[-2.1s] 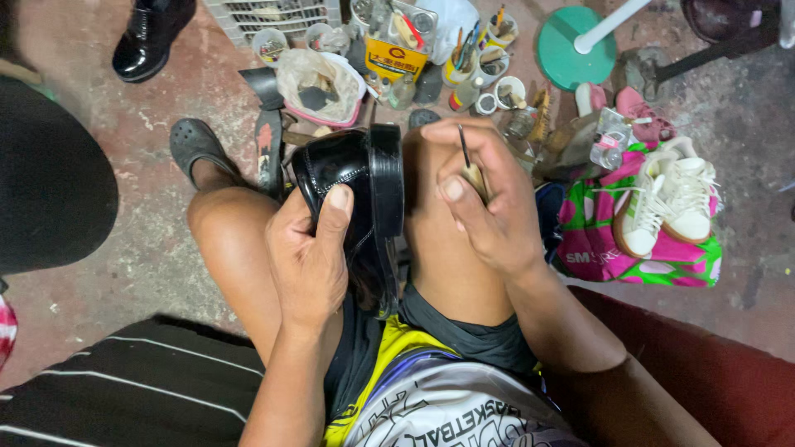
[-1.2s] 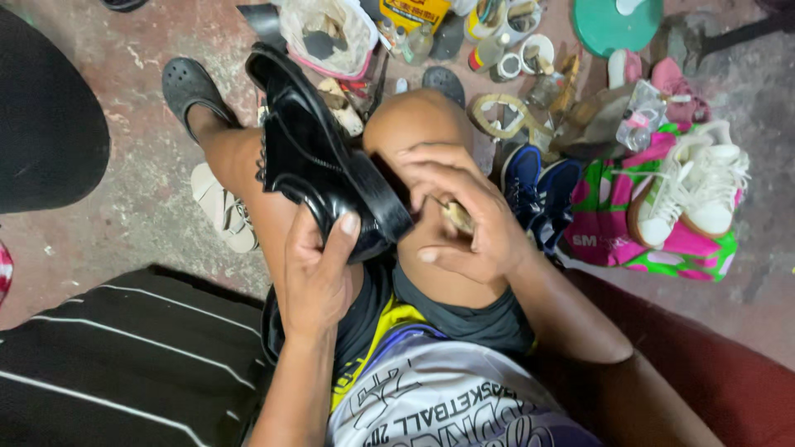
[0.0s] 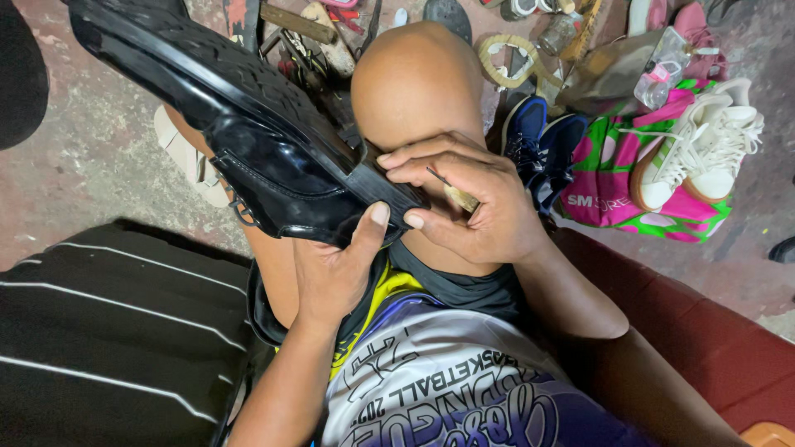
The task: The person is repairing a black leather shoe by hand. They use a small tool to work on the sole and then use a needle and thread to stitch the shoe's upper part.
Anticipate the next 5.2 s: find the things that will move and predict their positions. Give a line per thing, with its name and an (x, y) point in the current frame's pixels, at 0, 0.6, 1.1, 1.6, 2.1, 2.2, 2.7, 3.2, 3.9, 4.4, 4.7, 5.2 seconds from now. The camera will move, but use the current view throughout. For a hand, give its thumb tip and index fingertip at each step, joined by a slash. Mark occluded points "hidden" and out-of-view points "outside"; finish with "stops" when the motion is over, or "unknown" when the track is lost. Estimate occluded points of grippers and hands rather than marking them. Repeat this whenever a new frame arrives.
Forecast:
black leather shoe: (258, 130) (243, 139) (248, 136) (247, 141) (252, 133) (253, 132) (253, 133) (254, 130) (254, 130) (253, 127) stops
small wooden-handled awl: (456, 194) (463, 239) (454, 241) (450, 244) (453, 239) (453, 238) (453, 238) (449, 233) (446, 232) (446, 230) (445, 229) (439, 228)
left hand: (381, 209)/(377, 188) (375, 218)/(371, 199) (373, 215)/(369, 205) (364, 212)/(361, 208) (368, 210)/(364, 205) (370, 210)/(365, 207) (371, 208)/(367, 202) (378, 204)/(377, 198) (378, 204)/(377, 199) (382, 202)/(381, 204) (382, 201)/(381, 206) (380, 203)/(381, 198)
right hand: (413, 220)/(402, 175) (444, 237)/(440, 209) (438, 243)/(431, 219) (437, 241)/(426, 220) (438, 238)/(432, 215) (438, 240)/(431, 214) (435, 242)/(433, 212) (435, 235)/(430, 209) (432, 232)/(429, 205) (431, 229)/(426, 204) (428, 231)/(425, 206) (425, 228)/(419, 203)

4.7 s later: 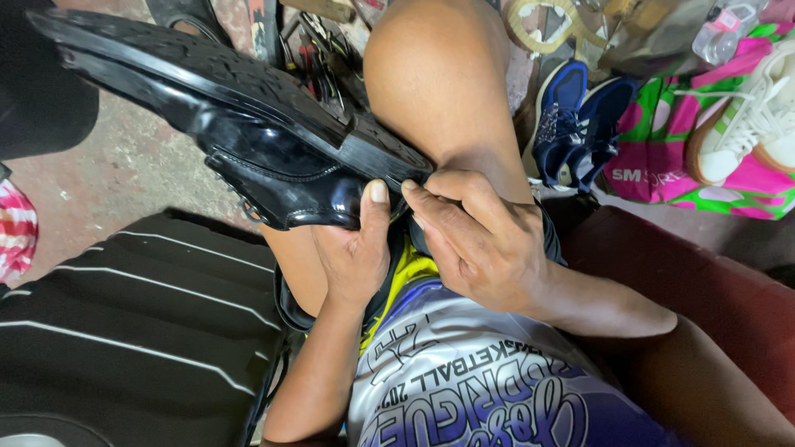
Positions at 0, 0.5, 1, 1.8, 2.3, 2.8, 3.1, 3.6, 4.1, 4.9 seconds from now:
black leather shoe: (244, 122) (239, 119) (240, 120) (240, 122) (242, 122) (247, 128) (245, 126) (248, 127) (242, 120) (228, 137)
small wooden-handled awl: (437, 209) (430, 207) (427, 205) (419, 202) (414, 201) (409, 201) (403, 196) (398, 193) (387, 176) (447, 131)
left hand: (380, 184)/(380, 189) (377, 185)/(379, 181) (378, 184)/(380, 185) (379, 186)/(381, 184) (382, 187)/(384, 180) (385, 192)/(391, 186) (384, 193)/(392, 182) (382, 195)/(385, 175) (381, 190)/(374, 168) (386, 196)/(382, 171)
right hand: (422, 212)/(412, 186) (418, 209)/(406, 183) (420, 211)/(404, 180) (414, 211)/(395, 177) (408, 207)/(391, 178) (401, 212)/(382, 178) (392, 205)/(376, 176) (387, 202)/(370, 169) (366, 185)/(353, 147) (440, 145)/(422, 95)

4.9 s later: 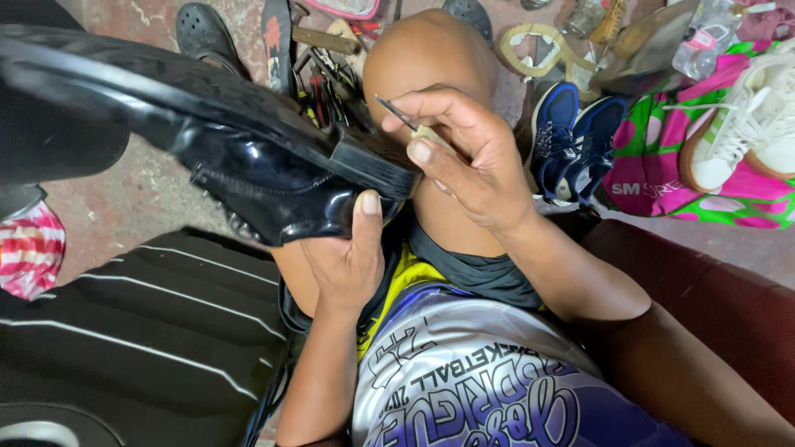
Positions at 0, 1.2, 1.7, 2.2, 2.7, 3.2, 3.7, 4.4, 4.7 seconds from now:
black leather shoe: (230, 139) (344, 142) (307, 151) (356, 197) (334, 187) (335, 199) (324, 180) (327, 200) (332, 218)
small wooden-handled awl: (422, 134) (466, 134) (499, 138) (419, 150) (427, 209) (422, 265) (418, 266) (414, 273) (437, 253)
left hand: (370, 194)/(368, 172) (442, 227)/(410, 166) (322, 189)/(312, 168) (288, 130)/(307, 151) (263, 149)/(292, 147) (269, 171)/(299, 188) (374, 254)/(360, 230) (333, 232)/(328, 223) (342, 238)/(345, 232)
right hand: (416, 145)/(400, 103) (460, 147)/(449, 108) (510, 146)/(479, 96) (420, 158)/(400, 111) (407, 212)/(393, 183) (397, 268)/(384, 243) (395, 270)/(384, 247) (397, 279)/(383, 255) (423, 255)/(410, 226)

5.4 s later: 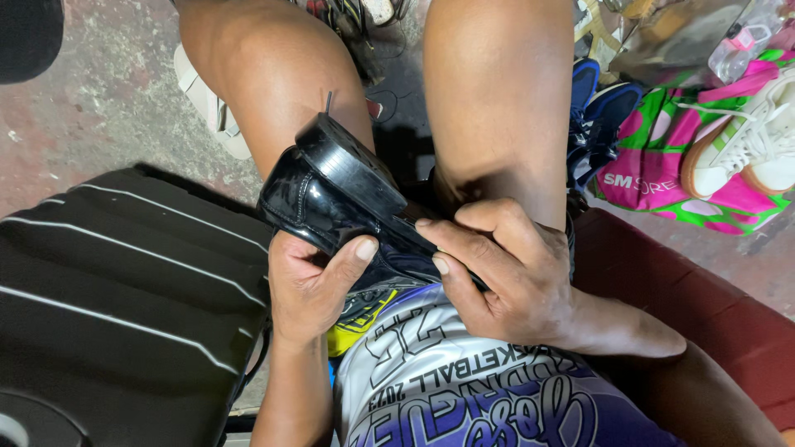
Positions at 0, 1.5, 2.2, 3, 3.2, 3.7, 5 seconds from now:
small wooden-handled awl: (453, 255) (442, 257) (437, 257) (433, 249) (431, 250) (421, 246) (404, 238)
left hand: (371, 240)/(370, 225) (357, 234)/(349, 201) (367, 233)/(363, 207) (371, 228)/(367, 210) (372, 230)/(368, 211) (372, 233)/(371, 213) (379, 235)/(375, 216)
right hand: (439, 255)/(430, 224) (448, 263)/(427, 225) (440, 263)/(418, 228) (434, 255)/(415, 220) (431, 258)/(413, 221) (425, 256)/(399, 221) (404, 248)/(383, 213)

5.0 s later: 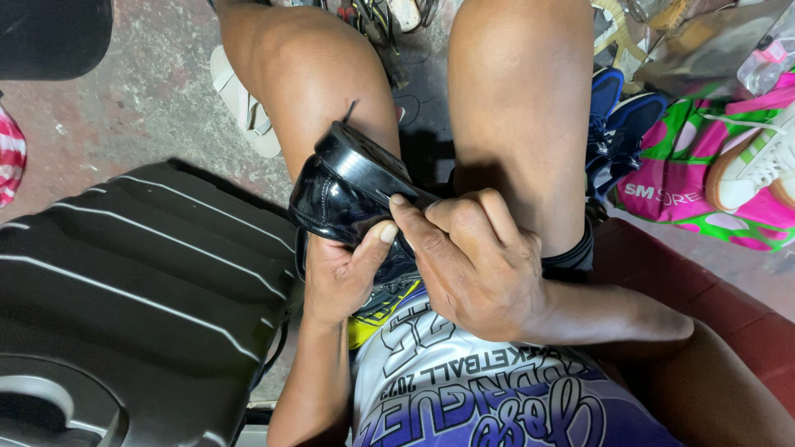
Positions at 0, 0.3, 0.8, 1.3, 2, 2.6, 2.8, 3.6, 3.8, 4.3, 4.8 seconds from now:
black leather shoe: (355, 194) (353, 194) (352, 196) (341, 186) (356, 186) (354, 180) (354, 180) (351, 178) (352, 178) (353, 182) (360, 200)
small wooden-handled awl: (419, 223) (414, 221) (405, 216) (427, 220) (434, 226) (425, 216) (424, 215) (416, 208) (414, 208) (413, 206) (459, 245)
left hand: (394, 225)/(391, 207) (395, 225)/(393, 205) (400, 227)/(393, 206) (346, 199)/(350, 169) (378, 208)/(368, 177) (386, 206)/(374, 177) (385, 207)/(373, 176) (386, 207)/(375, 179) (387, 207)/(375, 179) (375, 205)/(371, 169) (344, 207)/(347, 151)
right hand: (418, 234)/(400, 198) (416, 233)/(396, 194) (409, 236)/(386, 191) (426, 225)/(408, 193) (427, 229)/(411, 198) (421, 222)/(406, 189) (420, 221)/(404, 186) (413, 216)/(398, 180) (412, 218)/(397, 180) (411, 215)/(394, 178) (435, 226)/(424, 197)

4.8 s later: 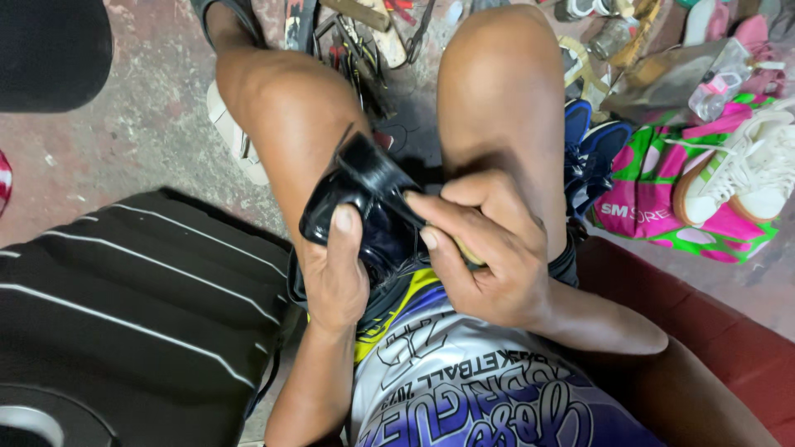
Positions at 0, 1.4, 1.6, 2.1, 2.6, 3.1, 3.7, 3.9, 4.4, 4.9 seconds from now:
black leather shoe: (360, 202) (374, 201) (370, 200) (385, 201) (380, 199) (370, 194) (354, 189) stops
small wooden-handled awl: (455, 241) (441, 239) (438, 238) (436, 227) (497, 181) (491, 207) (443, 261) (438, 249) (458, 239) (452, 239)
left hand: (346, 208)/(347, 158) (363, 225)/(370, 157) (358, 216)/(349, 147) (399, 218)/(391, 178) (356, 205)/(355, 158) (312, 173)/(338, 121) (412, 261)/(348, 147) (391, 231)/(341, 138) (364, 225)/(314, 144) (355, 225)/(308, 149)
right hand: (432, 225)/(421, 196) (432, 234)/(426, 214) (430, 231)/(420, 213) (423, 218)/(424, 200) (486, 187)/(477, 138) (470, 203)/(455, 165) (419, 247)/(419, 222) (410, 250)/(417, 211) (436, 228)/(426, 200) (429, 228)/(417, 202)

